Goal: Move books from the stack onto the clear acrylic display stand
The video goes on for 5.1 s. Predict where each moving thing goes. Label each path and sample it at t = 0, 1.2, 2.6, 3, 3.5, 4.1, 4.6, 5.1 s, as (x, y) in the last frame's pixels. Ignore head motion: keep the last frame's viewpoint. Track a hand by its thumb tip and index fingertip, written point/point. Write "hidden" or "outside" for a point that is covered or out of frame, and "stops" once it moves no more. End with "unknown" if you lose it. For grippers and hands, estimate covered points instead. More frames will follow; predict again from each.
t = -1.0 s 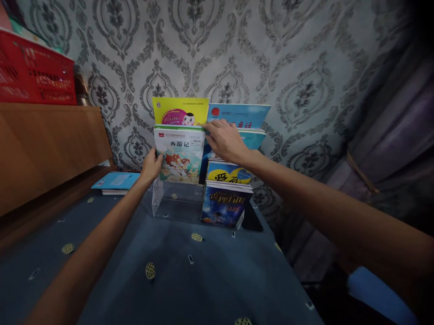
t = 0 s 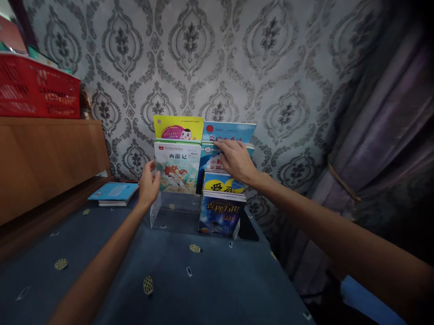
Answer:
left hand: (159, 172)/(157, 162) (208, 145)/(206, 145) (194, 149)/(193, 140) (177, 150)/(178, 142) (174, 149)/(175, 144) (173, 151)/(174, 144) (171, 153)/(174, 142) (168, 154)/(172, 140)
right hand: (221, 154)/(210, 145) (250, 153)/(247, 143) (244, 155)/(246, 151) (205, 150)/(204, 141) (195, 151)/(194, 142) (195, 151)/(195, 141) (196, 151)/(195, 144) (195, 152)/(194, 144)

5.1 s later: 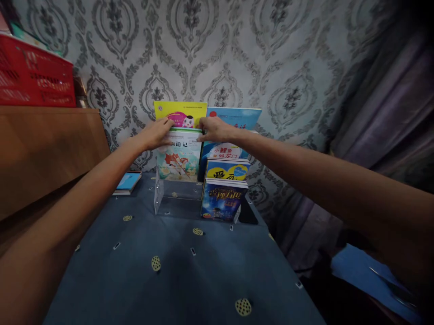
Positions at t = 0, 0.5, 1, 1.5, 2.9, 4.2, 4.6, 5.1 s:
light blue book with a girl on the cover: (128, 181) (128, 181) (128, 181) (128, 181) (118, 183) (117, 211) (122, 215) (121, 221)
left hand: (170, 143)/(174, 129) (150, 163)/(152, 156) (153, 137)/(158, 135) (157, 126)/(162, 131) (143, 191)/(145, 184) (129, 223)/(128, 219) (117, 208)/(110, 204) (115, 213)/(111, 208)
right hand: (198, 140)/(196, 132) (198, 155)/(192, 149) (190, 181)/(184, 174) (186, 186)/(180, 178) (181, 227)/(175, 226) (180, 244)/(174, 245) stops

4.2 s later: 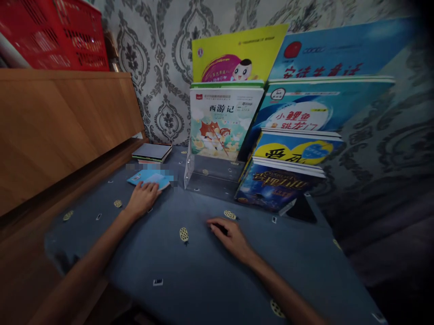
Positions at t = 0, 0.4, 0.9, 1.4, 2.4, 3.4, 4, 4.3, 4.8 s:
light blue book with a girl on the cover: (151, 180) (155, 185) (156, 190) (162, 200) (200, 231) (290, 273) (286, 268) (287, 269) (290, 270)
left hand: (160, 193)/(159, 189) (150, 178)/(145, 173) (149, 182)/(145, 177) (154, 191)/(151, 185) (190, 219)/(183, 208) (239, 242)/(245, 238) (241, 242)/(247, 236) (242, 243)/(246, 236) (229, 226)/(240, 218)
right hand: (210, 225)/(204, 224) (210, 225)/(204, 225) (211, 226)/(203, 224) (212, 225)/(204, 223) (271, 226)/(264, 218) (248, 247)/(237, 235) (270, 241)/(259, 235) (285, 248)/(272, 237) (268, 254)/(254, 243)

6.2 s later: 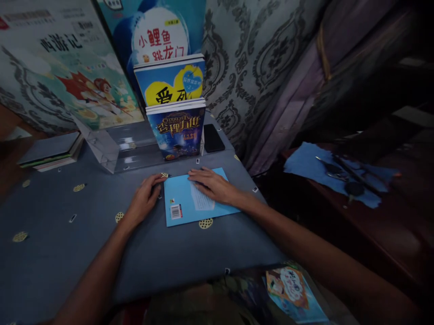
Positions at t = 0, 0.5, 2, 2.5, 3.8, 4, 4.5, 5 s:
left hand: (161, 186)/(165, 177) (193, 212)/(190, 190) (174, 199)/(169, 211) (168, 186)/(174, 183) (177, 191)/(177, 177) (176, 186)/(175, 173) (176, 184)/(174, 171) (199, 182)/(203, 171)
right hand: (195, 185)/(184, 180) (208, 178)/(198, 173) (208, 173)/(205, 173) (179, 190)/(170, 177) (205, 181)/(196, 167) (201, 175)/(193, 163) (205, 165)/(196, 155) (206, 160)/(198, 153)

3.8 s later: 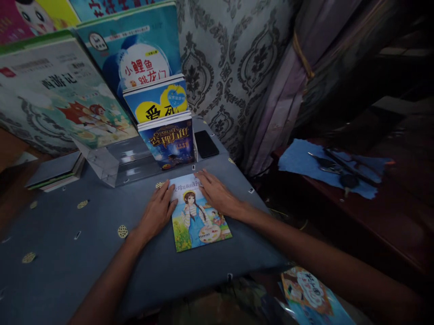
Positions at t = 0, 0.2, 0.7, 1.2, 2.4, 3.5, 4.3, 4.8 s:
light blue book with a girl on the cover: (197, 210) (194, 204) (192, 201) (192, 199) (190, 199) (170, 207) (167, 207) (169, 212)
left hand: (175, 199)/(175, 186) (173, 194)/(172, 182) (173, 192)/(171, 180) (196, 188)/(199, 177) (217, 232)/(225, 222) (193, 204)/(191, 199) (195, 207)/(192, 201) (176, 187)/(177, 179)
right hand: (201, 187)/(192, 175) (197, 182)/(188, 171) (199, 171)/(191, 163) (199, 167)/(192, 161) (196, 174)/(190, 168) (200, 172)/(198, 182) (193, 195)/(199, 201) (193, 211)/(201, 204)

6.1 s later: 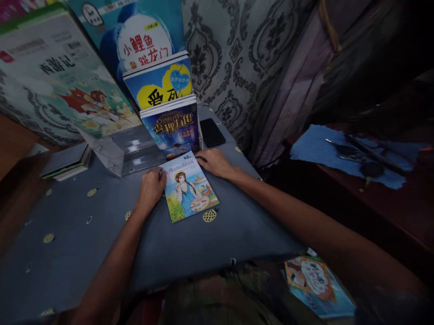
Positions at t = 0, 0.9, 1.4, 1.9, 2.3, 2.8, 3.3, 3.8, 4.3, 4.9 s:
light blue book with a girl on the cover: (187, 186) (187, 185) (187, 185) (186, 184) (186, 188) (186, 188) (187, 187) (184, 187) (183, 183) (173, 173)
left hand: (164, 172)/(164, 171) (206, 205)/(202, 201) (207, 204)/(202, 202) (204, 199)/(203, 193) (194, 168)/(194, 159) (204, 185)/(200, 168) (180, 186)/(172, 173) (167, 179)/(161, 168) (162, 174)/(163, 171) (142, 167)/(156, 167)
right hand: (196, 159)/(192, 160) (200, 178)/(194, 169) (206, 191)/(198, 179) (207, 205)/(199, 178) (206, 205)/(199, 179) (207, 207)/(200, 173) (202, 195)/(198, 174) (190, 185)/(192, 169) (194, 176)/(194, 161) (195, 164)/(192, 168)

